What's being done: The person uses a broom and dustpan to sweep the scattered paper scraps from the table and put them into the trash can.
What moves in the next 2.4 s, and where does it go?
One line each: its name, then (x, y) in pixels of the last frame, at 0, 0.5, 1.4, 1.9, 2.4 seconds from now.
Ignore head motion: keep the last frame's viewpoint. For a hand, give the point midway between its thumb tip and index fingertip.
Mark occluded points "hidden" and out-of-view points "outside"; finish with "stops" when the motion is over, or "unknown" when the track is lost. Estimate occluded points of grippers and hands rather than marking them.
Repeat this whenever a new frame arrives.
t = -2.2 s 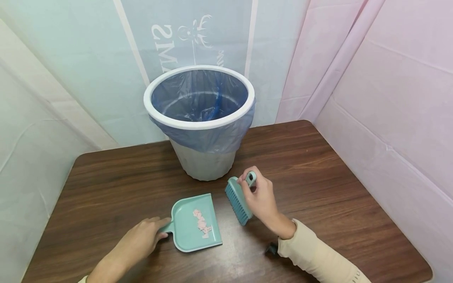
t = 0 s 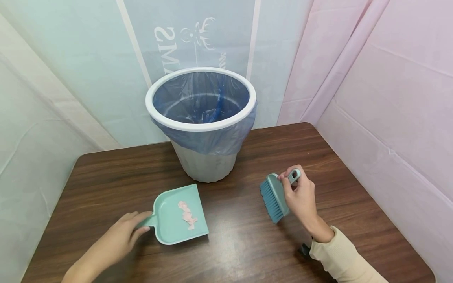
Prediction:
mint green dustpan: (178, 215) (160, 207) (109, 164) (92, 122) (111, 87)
pile of pink paper scraps: (188, 215) (171, 207) (125, 163) (109, 122) (128, 87)
left hand: (153, 224) (131, 214) (67, 168) (41, 124) (59, 89)

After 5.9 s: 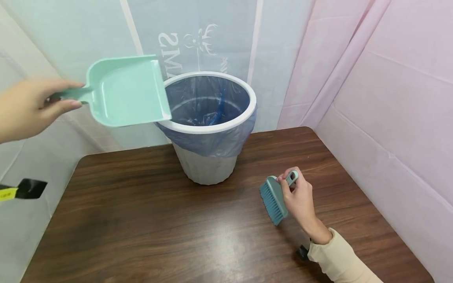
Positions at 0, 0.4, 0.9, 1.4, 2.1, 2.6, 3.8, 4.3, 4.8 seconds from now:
mint green dustpan: hidden (103, 122) (98, 152) (112, 180) (139, 204) (162, 214) (192, 219) (206, 218) (214, 218)
teal hand broom: hidden (275, 197) (276, 197) (276, 196) (276, 197) (276, 197) (275, 198) (260, 200) (231, 209)

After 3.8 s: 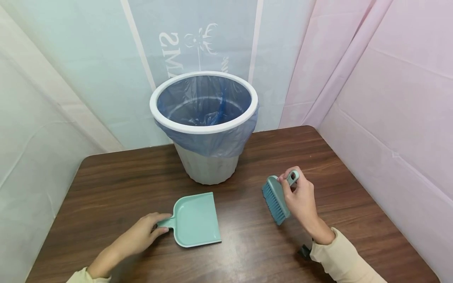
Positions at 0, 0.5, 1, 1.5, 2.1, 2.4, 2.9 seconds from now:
mint green dustpan: (194, 220) (209, 219) (217, 219) stops
teal hand broom: (278, 197) (263, 199) (234, 210) (227, 215) (225, 221) stops
left hand: (172, 226) (187, 224) (196, 223) stops
right hand: (288, 179) (266, 190) (236, 217) (211, 246) (212, 257) stops

